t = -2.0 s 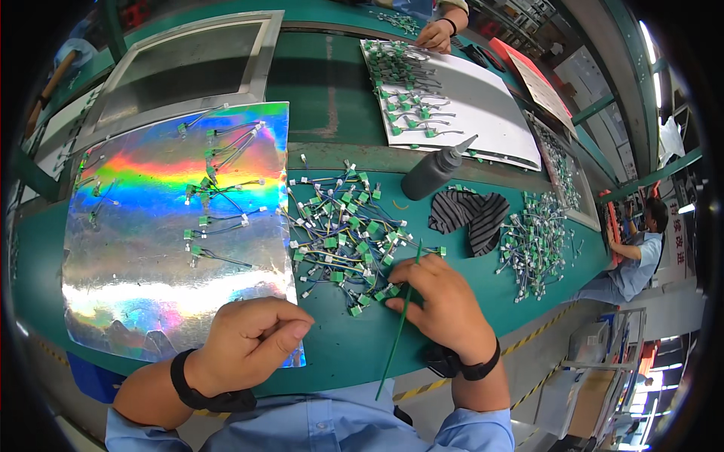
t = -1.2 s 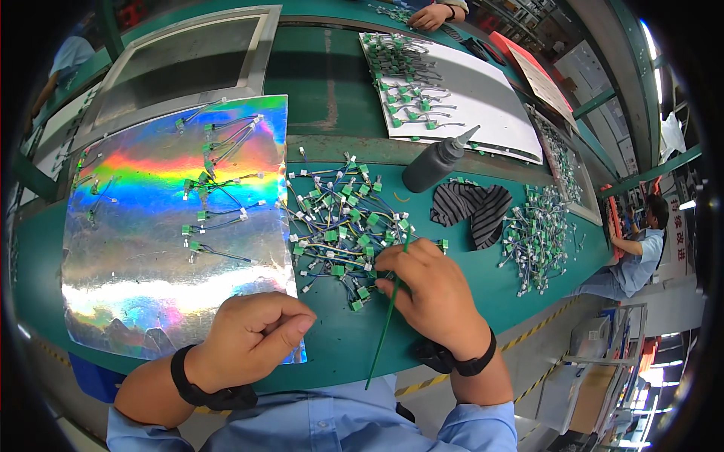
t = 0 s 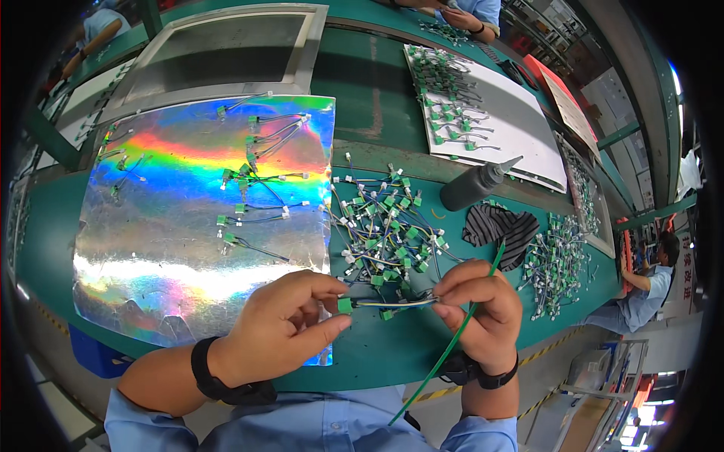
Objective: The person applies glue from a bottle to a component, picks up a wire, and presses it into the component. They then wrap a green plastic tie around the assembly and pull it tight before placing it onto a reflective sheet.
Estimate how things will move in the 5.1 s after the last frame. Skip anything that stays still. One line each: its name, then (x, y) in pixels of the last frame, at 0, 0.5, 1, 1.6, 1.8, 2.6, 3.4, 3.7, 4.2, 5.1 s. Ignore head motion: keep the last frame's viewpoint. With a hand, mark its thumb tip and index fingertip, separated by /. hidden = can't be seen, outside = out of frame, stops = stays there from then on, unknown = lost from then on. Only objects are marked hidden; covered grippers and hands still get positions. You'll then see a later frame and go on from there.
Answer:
green plastic strip: (457, 336) (453, 336) (466, 322) (380, 248) (377, 245) (378, 260) (435, 322) (429, 325) (510, 302) (463, 317)
green potentiometer with wires and white plug: (382, 304) (383, 310) (420, 281) hidden hidden hidden hidden hidden hidden hidden
green potentiometer with wires and white plug: hidden hidden hidden hidden hidden (381, 215) (424, 283) (412, 305) (359, 276) (380, 297)
left hand: (338, 320)/(338, 300) (344, 333)/(350, 308) (352, 331)/(351, 327) (350, 333)/(350, 330) (352, 340)/(353, 334) outside (345, 349)/(346, 323) (370, 328)/(377, 314) (323, 300)/(347, 276) (330, 324)/(353, 306)
right hand: (437, 309)/(447, 299) (439, 307)/(450, 303) (463, 285)/(473, 270) (378, 220)/(379, 200) (377, 223)/(376, 201) (385, 221)/(382, 204) (404, 296)/(411, 281) (398, 317)/(402, 305) (464, 297)/(406, 271) (391, 343)/(400, 321)

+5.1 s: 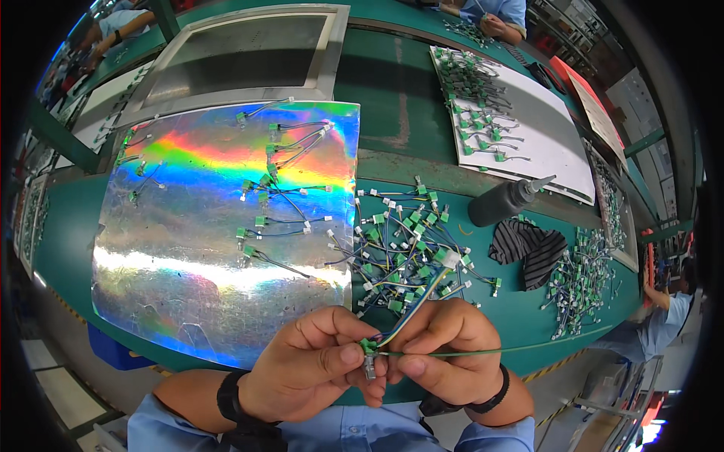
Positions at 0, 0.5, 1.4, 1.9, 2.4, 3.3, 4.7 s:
green plastic strip: (481, 351) (488, 391) (483, 385) (499, 397) (474, 402) (475, 393) (468, 398)
right hand: (405, 372)/(416, 352) (395, 369)/(424, 362) (394, 365)/(418, 355) (389, 360)/(415, 354) (382, 366)/(412, 363) (389, 362)/(415, 359) (382, 365)/(406, 361)

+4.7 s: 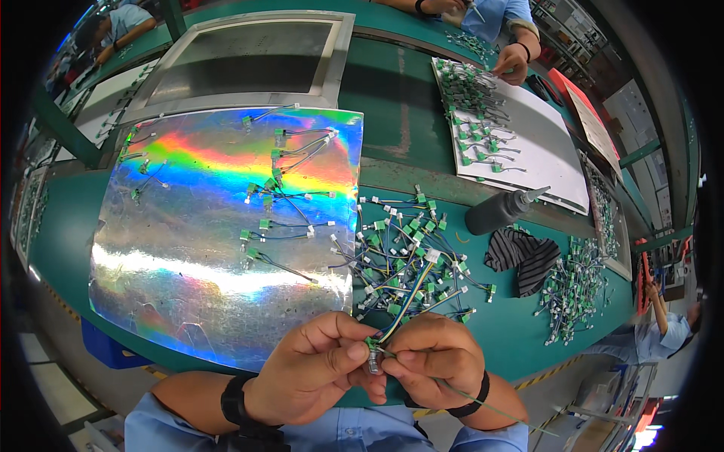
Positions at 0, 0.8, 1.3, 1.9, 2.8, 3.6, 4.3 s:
green plastic strip: (466, 397) (485, 360) (466, 398) (492, 365) (497, 339) (492, 351) (486, 343)
green potentiometer with wires and white plug: (398, 318) (397, 316) (396, 318) (399, 324) (400, 371) (379, 396) (376, 399)
left hand: (350, 347)/(369, 334) (349, 344)/(369, 328) (350, 345)/(369, 332) (361, 358)/(372, 340) (356, 354)/(374, 332) (357, 356)/(385, 348) (363, 362)/(389, 354)
right hand: (383, 365)/(407, 360) (409, 356)/(428, 340) (385, 361)/(407, 356) (401, 364)/(417, 353) (425, 352)/(437, 333) (408, 376)/(418, 360) (411, 372)/(415, 362)

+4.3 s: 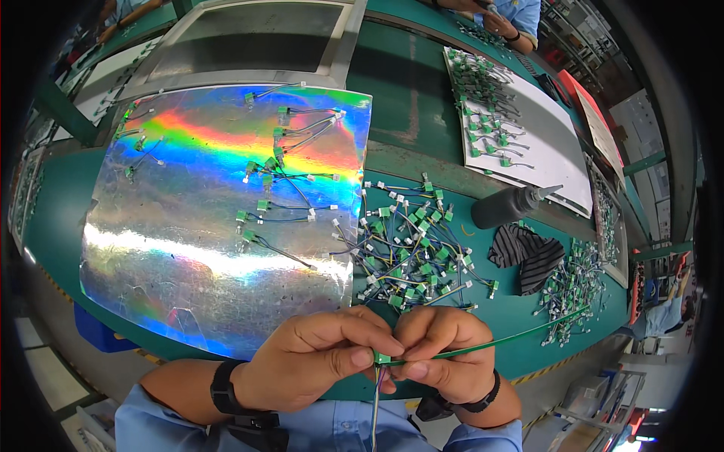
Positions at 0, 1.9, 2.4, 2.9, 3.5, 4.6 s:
left hand: (365, 358)/(392, 350) (373, 363)/(402, 356) (370, 365)/(399, 354) (376, 367)/(404, 359) stops

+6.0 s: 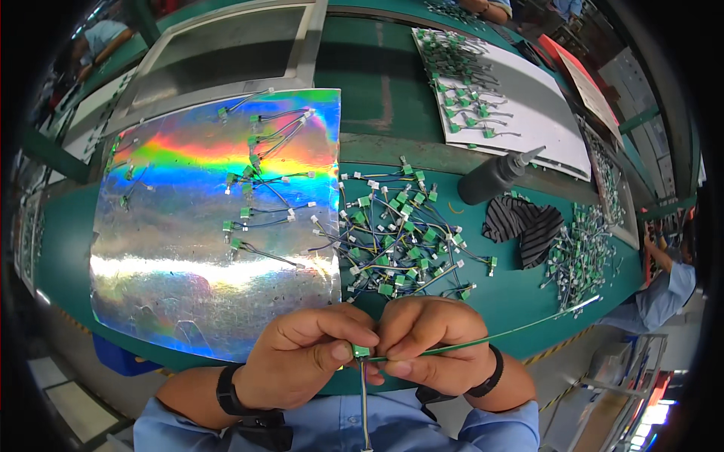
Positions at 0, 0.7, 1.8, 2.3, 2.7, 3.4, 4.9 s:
green plastic strip: (489, 338) (499, 320) (503, 320) (494, 336) (495, 331) (486, 356) (481, 329)
green potentiometer with wires and white plug: (363, 392) (371, 392) (371, 311) (370, 305) (383, 308) stops
left hand: (342, 353)/(373, 342) (337, 356)/(360, 338) (338, 340)/(358, 330) (332, 338)/(354, 327) (343, 340)/(355, 336) (343, 344)/(361, 333) (348, 340)/(361, 330)
right hand: (392, 371)/(404, 358) (416, 352)/(430, 334) (410, 309)/(400, 292) (400, 358)/(413, 340) (403, 359)/(418, 339) (400, 359)/(413, 344) (406, 353)/(416, 337)

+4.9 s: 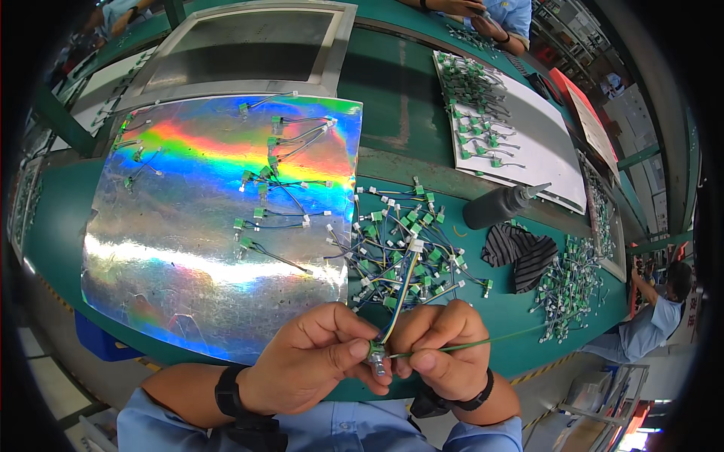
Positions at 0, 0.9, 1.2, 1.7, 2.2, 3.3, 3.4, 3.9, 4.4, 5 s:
green plastic strip: (484, 341) (486, 332) (490, 331) (492, 383) (494, 382) (487, 387) (486, 388) (494, 368) (472, 377) (479, 368)
right hand: (414, 360)/(424, 345) (411, 347)/(422, 333) (414, 351)/(426, 333) (395, 361)/(414, 353) (397, 369)/(420, 360) (393, 374)/(420, 364) (391, 375)/(418, 364) (426, 373)/(438, 356) (394, 350)/(414, 311) (395, 345)/(411, 296)

